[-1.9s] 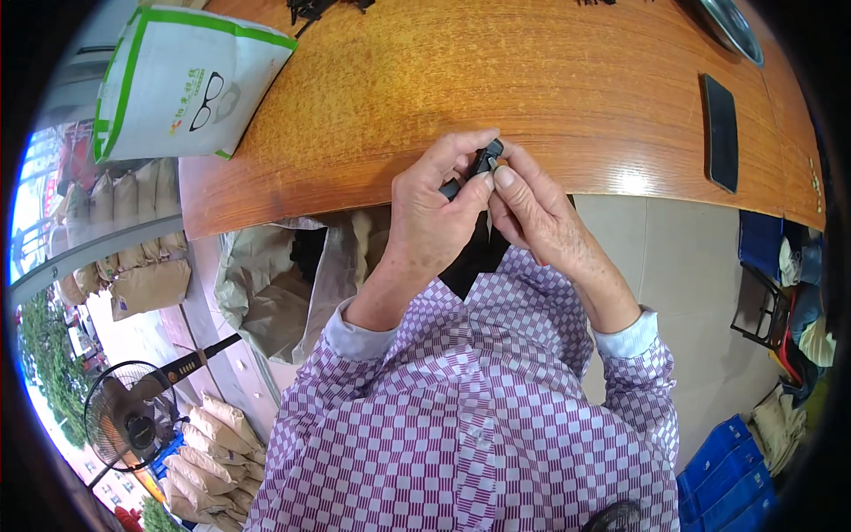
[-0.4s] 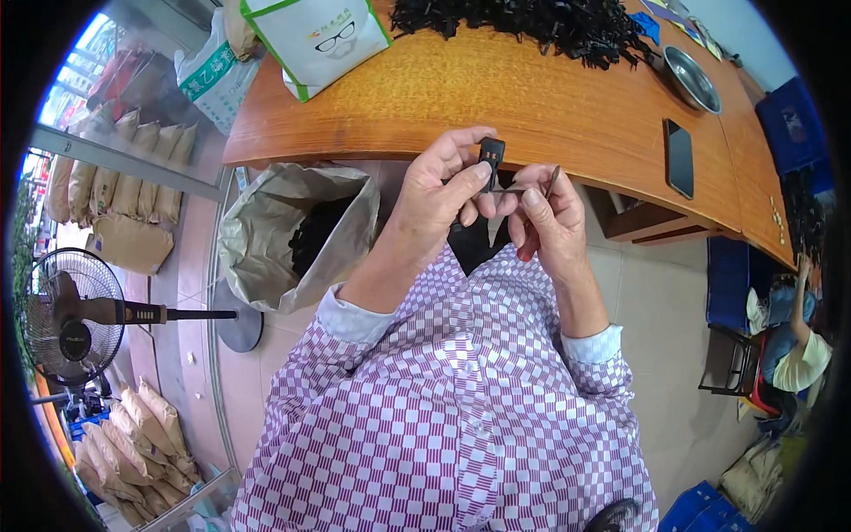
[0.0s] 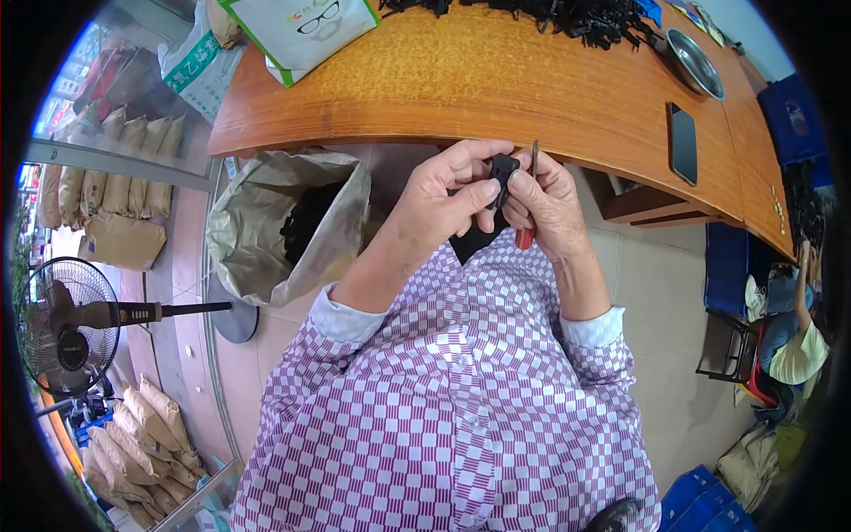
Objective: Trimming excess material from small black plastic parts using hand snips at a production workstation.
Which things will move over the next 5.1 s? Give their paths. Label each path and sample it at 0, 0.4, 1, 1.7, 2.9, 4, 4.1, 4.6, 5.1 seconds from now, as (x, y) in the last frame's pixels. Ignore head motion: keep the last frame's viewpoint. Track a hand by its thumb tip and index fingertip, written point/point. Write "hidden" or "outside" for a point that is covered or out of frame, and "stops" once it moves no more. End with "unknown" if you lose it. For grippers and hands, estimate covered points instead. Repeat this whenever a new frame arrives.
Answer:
red-handled metal trimming tool: (529, 197) (503, 188) (477, 200) hidden hidden (492, 138) (493, 139) (498, 142) (534, 154)
small black plastic part: (501, 178) (482, 191) (461, 192) hidden hidden hidden hidden hidden hidden
small black plastic part: hidden hidden hidden hidden (494, 86) (477, 132) (479, 135) (485, 138) (485, 114)
left hand: (495, 193)/(504, 150) (488, 211)/(493, 171) (465, 208)/(466, 180) (285, 202)/(281, 191) (461, 74)/(488, 91) (486, 149)/(480, 121) (486, 152)/(480, 123) (486, 152)/(486, 122) (485, 108)/(487, 98)
right hand: (514, 171)/(510, 172) (496, 197)/(488, 206) (477, 204)/(469, 215) (551, 111)/(557, 105) (512, 96)/(507, 79) (496, 135)/(486, 143) (496, 138)/(486, 146) (499, 144)/(491, 151) (517, 125)/(508, 125)

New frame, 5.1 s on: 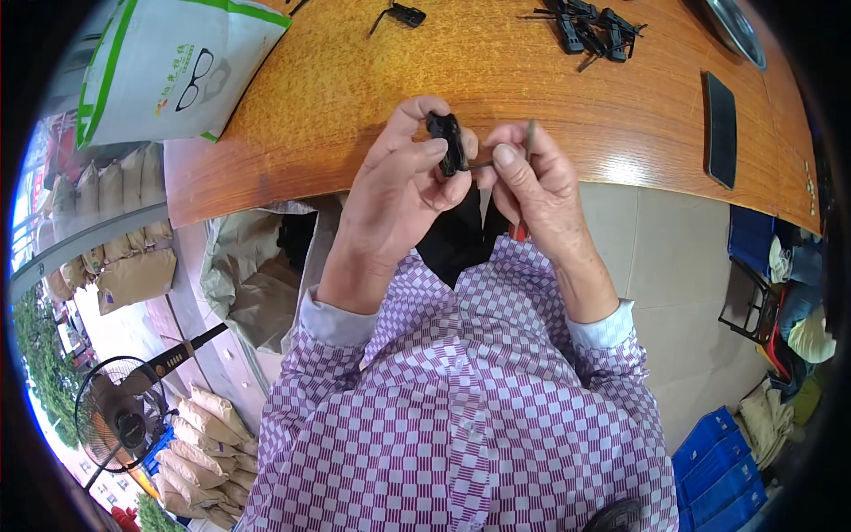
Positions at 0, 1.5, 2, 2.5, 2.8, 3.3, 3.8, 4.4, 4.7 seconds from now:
red-handled metal trimming tool: (524, 184) (536, 162) (538, 169) (541, 207) (543, 208) (544, 208) (530, 222) (503, 225) (502, 224)
small black plastic part: (447, 144) (500, 179) (492, 162) (498, 171) (503, 173) (501, 172) (491, 164) (485, 172) (484, 168)
left hand: (444, 139)/(449, 112) (504, 195)/(511, 150) (490, 181)/(492, 131) (498, 192)/(501, 146) (504, 193)/(508, 145) (501, 193)/(507, 147) (488, 185)/(496, 140) (480, 184)/(491, 144) (478, 180)/(492, 143)
right hand: (497, 146)/(486, 138) (516, 164)/(510, 168) (535, 172)/(519, 178) (531, 181)/(512, 183) (534, 183)/(513, 181) (539, 176)/(513, 174) (535, 173)/(499, 156) (499, 174)/(473, 157) (493, 175)/(472, 155)

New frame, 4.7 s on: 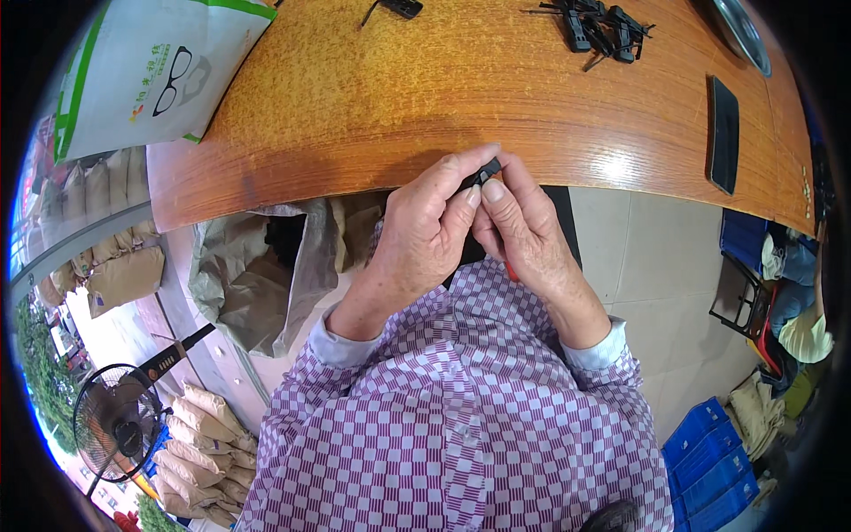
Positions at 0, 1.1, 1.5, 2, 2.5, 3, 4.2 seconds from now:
red-handled metal trimming tool: (500, 233) hidden hidden (474, 175) (444, 182) (440, 173) (502, 213)
small black plastic part: (481, 174) (359, 203) (399, 224) (410, 200) (410, 198) hidden hidden
small black plastic part: (402, 7) (401, 101) (439, 193) (440, 161) (423, 169) (422, 170) (461, 169)
left hand: (475, 186)/(490, 148) (336, 136)/(386, 132) (399, 164)/(463, 160) (456, 180)/(444, 134) (436, 188)/(421, 146) (436, 184)/(423, 147) (464, 186)/(472, 141)
right hand: (491, 182)/(468, 158) (439, 115)/(429, 78) (473, 196)/(447, 157) (480, 176)/(473, 164) (446, 184)/(442, 183) (441, 178)/(435, 184) (482, 164)/(464, 151)

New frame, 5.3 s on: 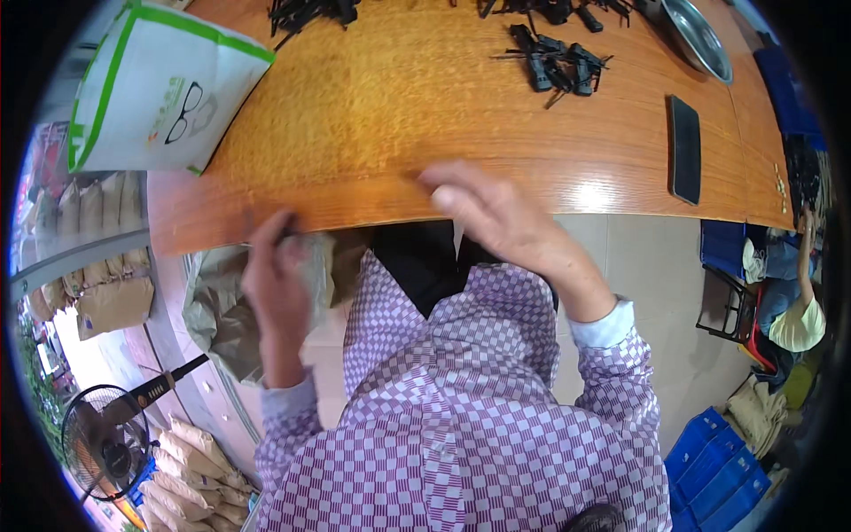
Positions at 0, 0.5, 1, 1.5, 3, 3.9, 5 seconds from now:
red-handled metal trimming tool: hidden (616, 132) hidden hidden (443, 198) (450, 214) (465, 203)
small black plastic part: (539, 73) (537, 66) (414, 203) (381, 211) (426, 191) (400, 217) (455, 195)
left hand: (295, 247)/(291, 221) (276, 235)/(269, 210) (382, 177)/(432, 176) (385, 226)/(397, 192) (426, 204)/(427, 164) (388, 223)/(399, 179) (456, 216)/(450, 184)
right hand: (440, 187)/(437, 160) (531, 75)/(555, 74) (448, 197)/(433, 176) (406, 246)/(398, 202) (443, 199)/(428, 180) (416, 208)/(416, 189) (471, 202)/(465, 222)

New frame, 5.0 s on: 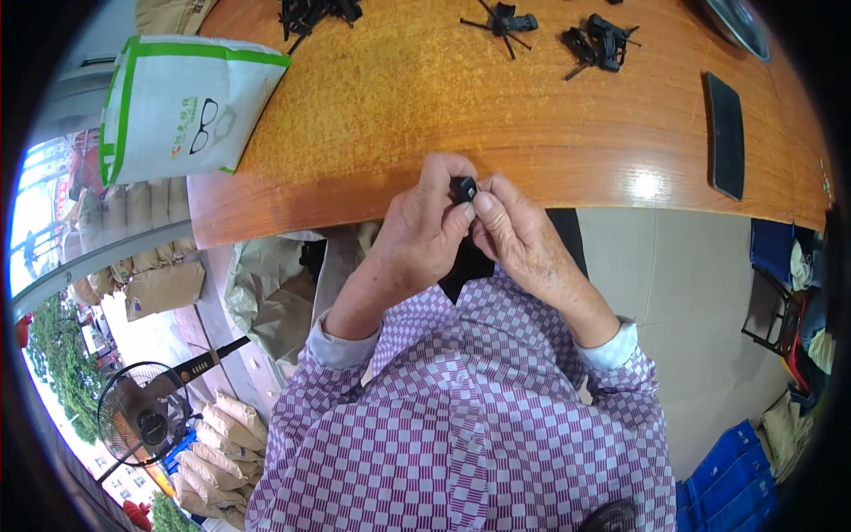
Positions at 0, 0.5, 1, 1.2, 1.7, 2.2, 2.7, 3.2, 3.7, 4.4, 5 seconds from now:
red-handled metal trimming tool: (475, 197) hidden hidden hidden hidden (471, 182) (465, 179) (483, 220) (488, 210) (470, 201) (406, 190)
small black plastic part: (463, 189) (401, 183) (389, 230) (395, 228) hidden hidden hidden hidden (415, 262) hidden hidden
small black plastic part: (521, 23) (521, 23) (477, 67) (431, 167) (441, 179) (461, 173) (459, 176) (403, 169) (443, 198) (454, 190) (355, 212)
left hand: (470, 209)/(462, 177) (406, 163)/(406, 160) (380, 165)/(414, 164) (387, 159)/(430, 146) (436, 201)/(439, 170) (461, 196)/(462, 156) (455, 192)/(459, 157) (411, 184)/(398, 144) (427, 205)/(437, 161) (464, 212)/(456, 172) (362, 219)/(349, 200)
right hand: (479, 196)/(478, 216) (493, 92)/(496, 78) (499, 79)/(486, 53) (464, 164)/(441, 135) (456, 202)/(449, 157) (477, 180)/(457, 168) (467, 178)/(450, 165) (451, 178)/(438, 173) (457, 181)/(454, 176) (476, 197)/(468, 216) (417, 187)/(432, 187)

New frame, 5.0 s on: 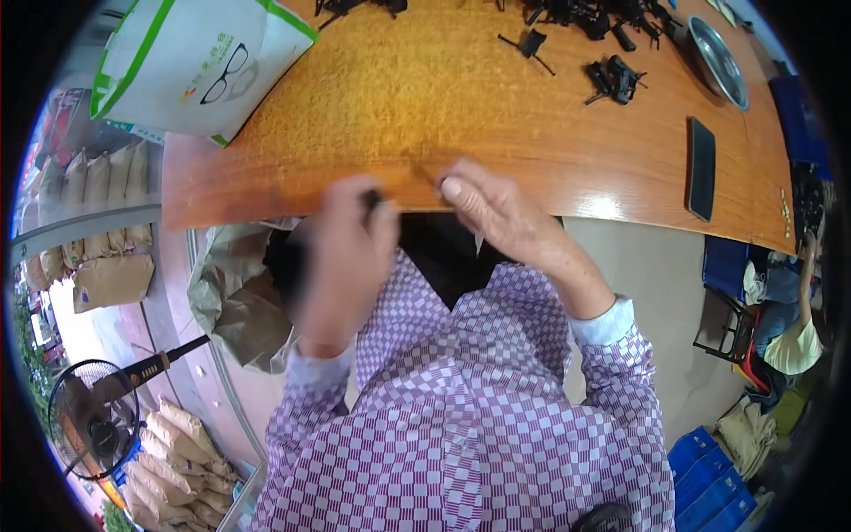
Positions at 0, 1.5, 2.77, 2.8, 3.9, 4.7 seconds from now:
red-handled metal trimming tool: (436, 184) (517, 196) (544, 208) (544, 209) (514, 233) (598, 107)
small black plastic part: (532, 43) (485, 178) (469, 177) (476, 182) (484, 179) (238, 217)
left hand: (377, 209)/(368, 187) (509, 201)/(510, 162) (478, 168)/(491, 136) (486, 174)/(500, 142) (489, 195)/(496, 153) (246, 225)/(237, 201)
right hand: (453, 181)/(460, 185) (528, 195)/(518, 190) (533, 172)/(517, 161) (537, 171)/(519, 161) (514, 180)/(484, 162) (575, 116)/(585, 99)

